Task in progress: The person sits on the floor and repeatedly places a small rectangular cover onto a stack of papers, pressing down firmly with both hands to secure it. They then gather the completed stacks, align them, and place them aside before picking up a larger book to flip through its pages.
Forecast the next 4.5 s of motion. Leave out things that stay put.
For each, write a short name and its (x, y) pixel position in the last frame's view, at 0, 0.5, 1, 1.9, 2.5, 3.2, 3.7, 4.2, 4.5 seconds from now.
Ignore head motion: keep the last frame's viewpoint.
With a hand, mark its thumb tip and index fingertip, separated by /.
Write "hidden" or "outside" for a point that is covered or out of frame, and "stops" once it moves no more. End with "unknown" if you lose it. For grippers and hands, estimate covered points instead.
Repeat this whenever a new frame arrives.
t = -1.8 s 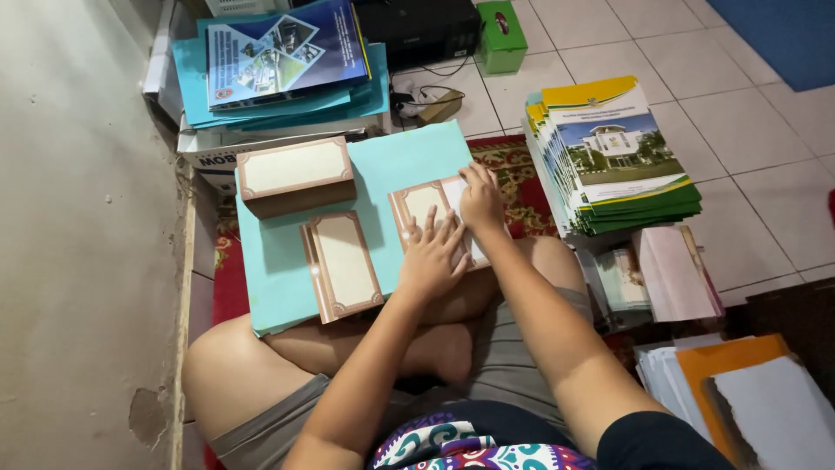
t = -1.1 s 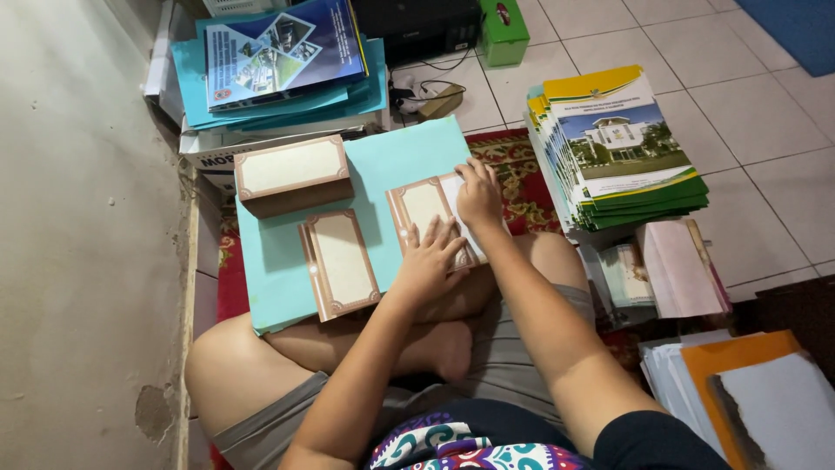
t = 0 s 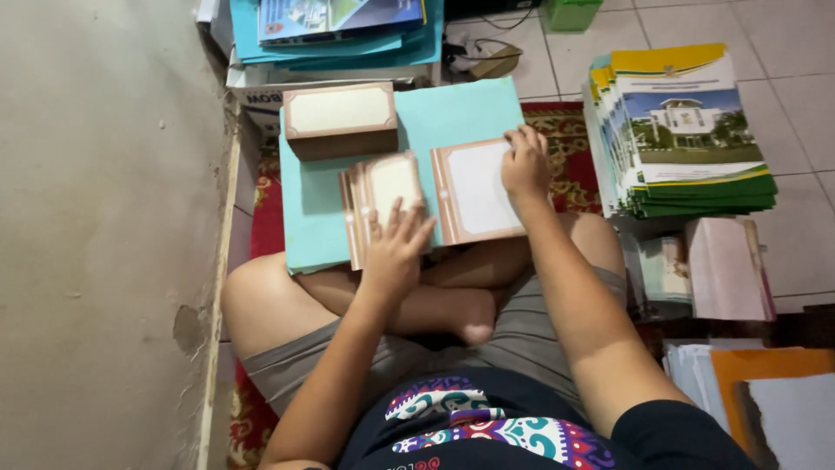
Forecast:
brown-bordered cream folding card: (483, 191) (485, 190) (488, 188) (486, 188) (488, 182) (493, 181) (480, 185) (466, 192) (467, 192)
left hand: (417, 246)/(435, 219) (501, 207)/(500, 179) (504, 203)/(497, 168) (497, 182)/(493, 169) (491, 184)/(494, 178) (503, 185)/(496, 174) (473, 184)/(463, 144) (485, 201)/(487, 171) (498, 192)/(492, 161)
right hand: (514, 153)/(507, 137) (510, 153)/(509, 135) (513, 162)/(528, 133) (499, 210)/(505, 170) (541, 184)/(543, 162) (507, 205)/(510, 174) (495, 197)/(496, 172) (499, 209)/(494, 179) (505, 222)/(495, 191)

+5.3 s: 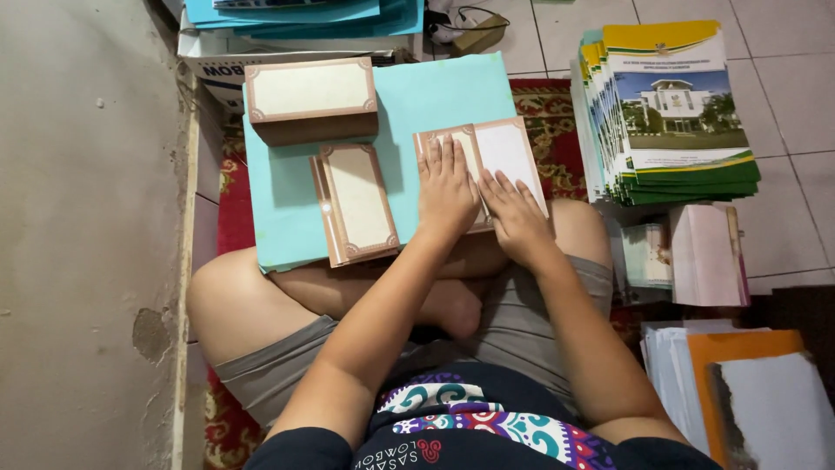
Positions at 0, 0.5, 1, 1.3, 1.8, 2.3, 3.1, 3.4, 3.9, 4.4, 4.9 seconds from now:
brown-bordered cream folding card: (451, 181) (453, 182) (452, 181) (455, 181) (449, 184) (451, 182) (453, 182) (452, 185) (456, 182) (451, 183) (359, 197)
left hand: (470, 180)/(458, 144) (469, 179)/(459, 145) (476, 164)/(476, 129) (472, 200)/(470, 166) (477, 166)/(470, 132) (480, 190)/(472, 157) (476, 186)/(469, 154) (484, 150)/(473, 118) (482, 194)/(470, 161) (483, 246)/(488, 204) (394, 240)/(411, 210)
right hand: (496, 217)/(476, 181) (483, 169)/(463, 136) (496, 225)/(481, 191) (482, 175)/(467, 144) (493, 222)/(482, 183) (486, 195)/(478, 159) (481, 178)/(475, 144) (497, 222)/(490, 191) (485, 159)/(473, 133) (498, 151)/(489, 124) (495, 154)/(488, 135)

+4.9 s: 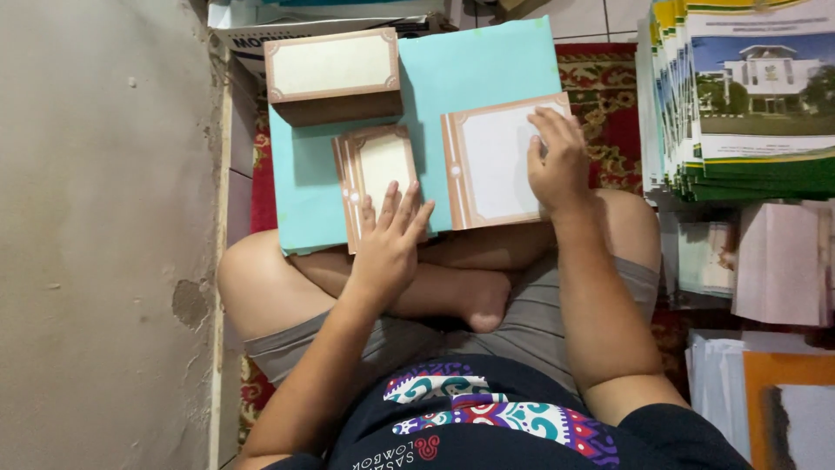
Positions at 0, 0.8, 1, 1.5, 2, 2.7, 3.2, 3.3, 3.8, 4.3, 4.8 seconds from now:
brown-bordered cream folding card: (510, 162) (514, 163) (509, 161) (497, 162) (496, 164) (483, 169) stops
left hand: (414, 233)/(433, 202) (522, 183)/(515, 142) (523, 183)/(513, 145) (496, 155)/(501, 143) (487, 159)/(490, 127) (505, 173)/(506, 135) (503, 167)/(504, 126) (505, 157)/(506, 113) stops
right hand: (533, 138)/(527, 116) (540, 175)/(581, 142) (546, 160)/(567, 130) (498, 191)/(504, 157) (505, 172)/(502, 134) (527, 199)/(508, 161) (525, 176)/(505, 135) (528, 191)/(508, 148) (518, 153)/(512, 111) (521, 168)/(512, 129) (528, 216)/(521, 169)

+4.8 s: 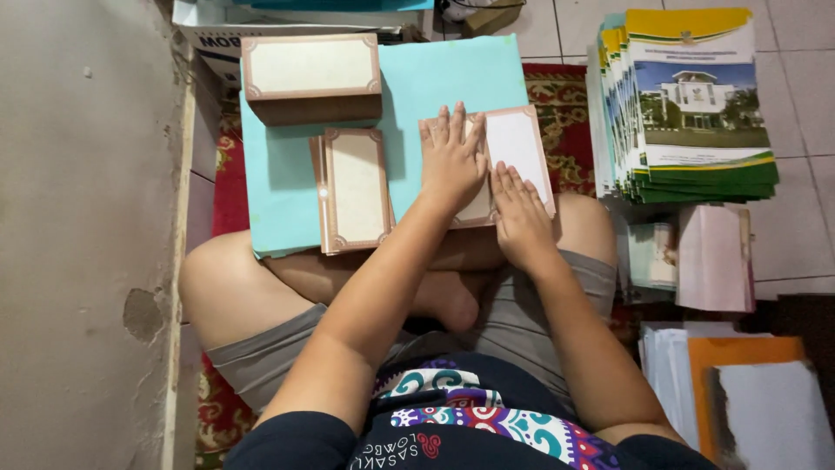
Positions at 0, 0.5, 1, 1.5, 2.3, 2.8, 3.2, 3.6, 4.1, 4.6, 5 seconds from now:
brown-bordered cream folding card: (455, 172) (458, 172) (458, 171) (458, 172) (465, 170) (392, 177) (348, 184) (340, 187) stops
left hand: (479, 156)/(480, 116) (476, 167)/(475, 133) (479, 185)/(478, 149) (484, 168)/(480, 133) (488, 227)/(502, 195) (416, 240)/(433, 218) (407, 232)/(416, 201) (502, 189)/(496, 147) (499, 183)/(492, 144) (488, 160)/(493, 146) (491, 159)/(495, 141)
right hand: (500, 215)/(492, 171) (496, 187)/(480, 148) (495, 175)/(484, 136) (498, 186)/(487, 147) (506, 119)/(505, 89) (503, 120)/(502, 94) (498, 121)/(503, 95) (515, 125)/(513, 125) (529, 154)/(540, 154) (493, 169)/(485, 142) (511, 166)/(503, 141)

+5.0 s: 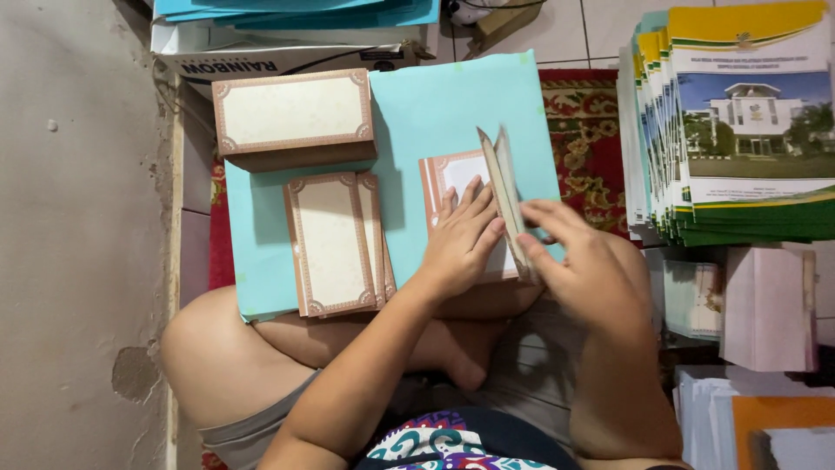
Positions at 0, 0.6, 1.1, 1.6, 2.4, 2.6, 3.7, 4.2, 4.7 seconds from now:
brown-bordered cream folding card: (496, 211) (478, 211) (465, 212) stops
left hand: (504, 223)/(509, 192) (461, 231)/(443, 162) (488, 203)/(494, 168) (491, 200)/(491, 160) (490, 199)/(490, 163) (493, 197)/(491, 156) (498, 195)/(493, 157) (490, 195)/(485, 159) (488, 200)/(484, 162)
right hand: (527, 246)/(518, 209) (504, 215)/(495, 176) (508, 225)/(495, 182) (517, 234)/(496, 189) (507, 202)/(497, 159) (504, 184)/(494, 144) unknown

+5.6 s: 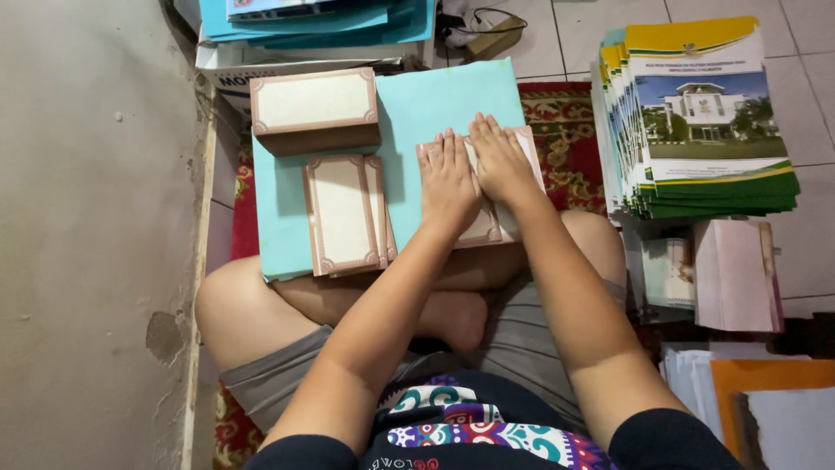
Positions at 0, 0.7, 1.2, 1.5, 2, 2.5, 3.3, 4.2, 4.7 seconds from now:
brown-bordered cream folding card: (458, 192) (455, 229) (360, 217) stops
brown-bordered cream folding card: (492, 184) (492, 184) (492, 184) (483, 191) (486, 186) (482, 186) (453, 193) stops
left hand: (471, 174)/(459, 139) (488, 297)/(502, 227) (385, 269)/(399, 239) (441, 254)/(435, 219) (492, 208)/(489, 177) (483, 189)/(485, 175) (479, 202)/(473, 167) (474, 194)/(463, 154) (476, 189)/(466, 155)
right hand: (483, 160)/(470, 128) (507, 174)/(488, 160) (500, 175)/(490, 166) (513, 191)/(535, 172) (513, 201)/(533, 168) (505, 224)/(504, 180) (491, 219)/(476, 185) (490, 207)/(478, 172) (489, 174)/(477, 141)

